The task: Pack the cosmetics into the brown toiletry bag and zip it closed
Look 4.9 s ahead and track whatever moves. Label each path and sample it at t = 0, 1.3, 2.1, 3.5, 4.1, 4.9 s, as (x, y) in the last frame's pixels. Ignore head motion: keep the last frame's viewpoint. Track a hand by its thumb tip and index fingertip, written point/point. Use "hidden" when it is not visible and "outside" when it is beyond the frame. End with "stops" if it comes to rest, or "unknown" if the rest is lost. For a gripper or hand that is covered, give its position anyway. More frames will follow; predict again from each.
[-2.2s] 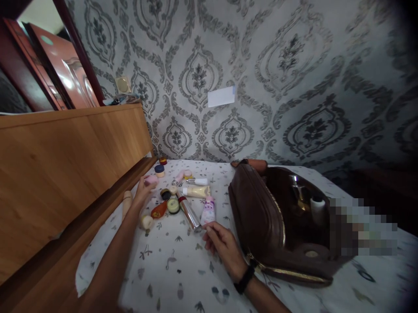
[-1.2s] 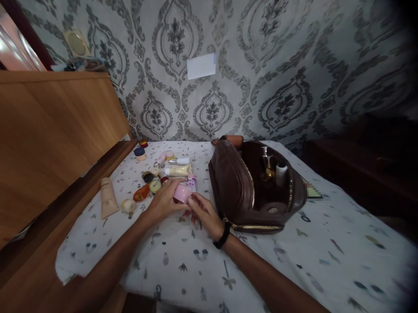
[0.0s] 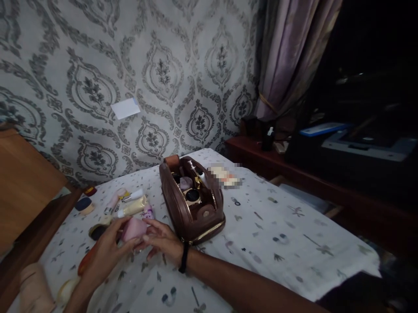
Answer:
pink round jar: (135, 230) (150, 186) (144, 189) (143, 220) (147, 173) (182, 165)
left hand: (136, 234)/(132, 218) (148, 183)/(150, 179) (136, 183)/(140, 192) (139, 225)/(143, 211) (144, 180)/(140, 167) (182, 168)/(181, 161)
right hand: (143, 239)/(141, 221) (144, 237)/(139, 236) (145, 230)/(139, 233) (142, 231)/(147, 217) (144, 231)/(146, 222) (144, 231)/(144, 226)

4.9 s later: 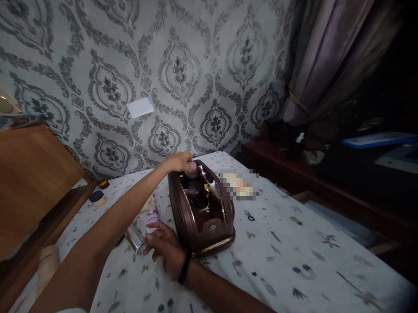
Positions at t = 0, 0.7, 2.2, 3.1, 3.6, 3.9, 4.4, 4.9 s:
pink round jar: (191, 169) hidden (192, 182) stops
peach bottle with navy cap: (97, 198) (97, 198) (97, 198) (94, 208) (118, 250) (107, 256) (120, 259) (129, 254)
left hand: (191, 172)/(191, 164) (193, 182)/(192, 174) (114, 190)/(113, 184) (91, 209)/(96, 195) (113, 268)/(121, 231) (107, 270)/(115, 237) (116, 279)/(118, 244) (121, 274)/(125, 238)
right hand: (146, 235)/(147, 228) (146, 235)/(148, 229) (141, 234)/(142, 236) (133, 245)/(136, 243) (116, 259)/(126, 245) (103, 276)/(121, 246) (112, 277)/(127, 246) (127, 266)/(137, 242)

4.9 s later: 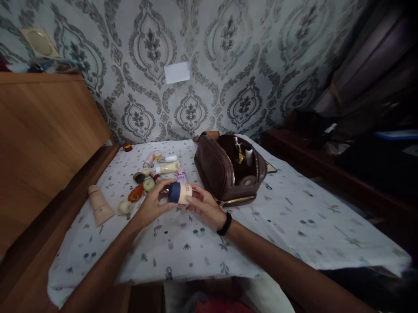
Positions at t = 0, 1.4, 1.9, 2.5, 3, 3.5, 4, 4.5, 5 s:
peach bottle with navy cap: (180, 193) (207, 161) (208, 169) (217, 152) (236, 147) (231, 157) (232, 159) stops
left hand: (178, 203)/(176, 182) (210, 163)/(206, 147) (212, 170)/(208, 155) (224, 151)/(215, 137) (247, 148)/(244, 134) (239, 158)/(237, 150) (239, 163)/(231, 156) (237, 166)/(231, 155) (236, 164)/(228, 156)
right hand: (187, 197)/(184, 187) (208, 206)/(192, 204) (210, 195)/(195, 201) (212, 193)/(196, 200) (213, 194)/(197, 200) (212, 194)/(196, 201) (215, 194)/(198, 201) stops

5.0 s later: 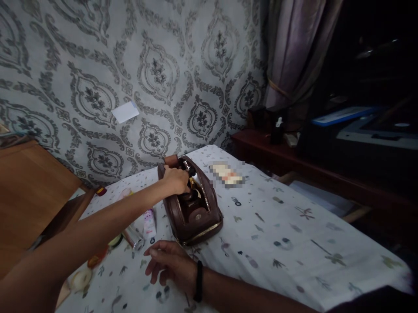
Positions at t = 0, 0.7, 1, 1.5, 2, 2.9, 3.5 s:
peach cosmetic tube: (40, 276) (40, 276) (40, 276) (40, 276) (40, 276) (40, 276) (29, 274)
left hand: (189, 191)/(183, 182) (175, 201)/(181, 201) (174, 200)/(183, 200) (177, 201)/(180, 201) (186, 196)/(174, 199) (97, 218)/(102, 215) (73, 252)/(77, 248)

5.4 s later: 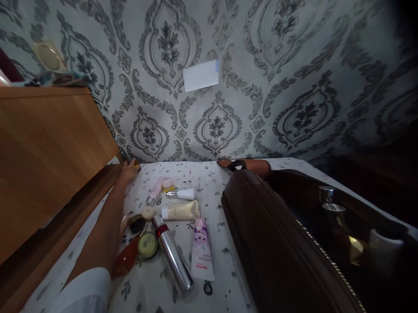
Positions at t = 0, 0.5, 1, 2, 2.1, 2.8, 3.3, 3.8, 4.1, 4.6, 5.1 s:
red jar with gold lid: (136, 164) (138, 170) (146, 208) outside outside outside (217, 303) (309, 183) (286, 177) (276, 176) (271, 181)
left hand: (138, 167)/(135, 161) (142, 171)/(140, 167) (147, 209)/(150, 191) outside/(201, 289) outside/(200, 291) outside/(191, 277) outside/(214, 274) (361, 207)/(335, 163) (308, 189)/(309, 172) (292, 192)/(292, 181) (288, 200)/(283, 180)

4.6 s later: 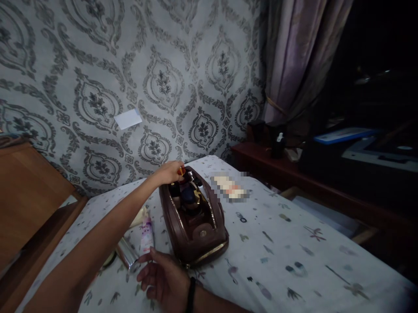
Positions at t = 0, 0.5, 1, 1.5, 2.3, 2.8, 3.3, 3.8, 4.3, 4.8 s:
silver bottle with red band: (127, 254) (127, 254) (127, 254) (127, 254) (116, 260) stops
small jar with black lid: (96, 244) (96, 244) (96, 244) (96, 244) (96, 244) (93, 243) (92, 238) (90, 234) hidden hidden
small yellow jar: (124, 205) (124, 205) (124, 205) (124, 205) (124, 205) (124, 205) (124, 205) (124, 205) (126, 204) (97, 218)
left hand: (182, 179)/(183, 173) (184, 184)/(183, 173) (181, 176)/(180, 173) (134, 224)/(135, 215) (122, 268)/(126, 261) (96, 240)/(95, 235) unknown
right hand: (149, 242)/(138, 262) (150, 241)/(139, 261) (147, 242)/(137, 263) (146, 245)/(139, 262) (143, 250)/(139, 259) (145, 249)/(139, 259) (143, 250)/(140, 258) (144, 249)/(140, 258) (146, 247)/(141, 257) (143, 250)/(140, 258)

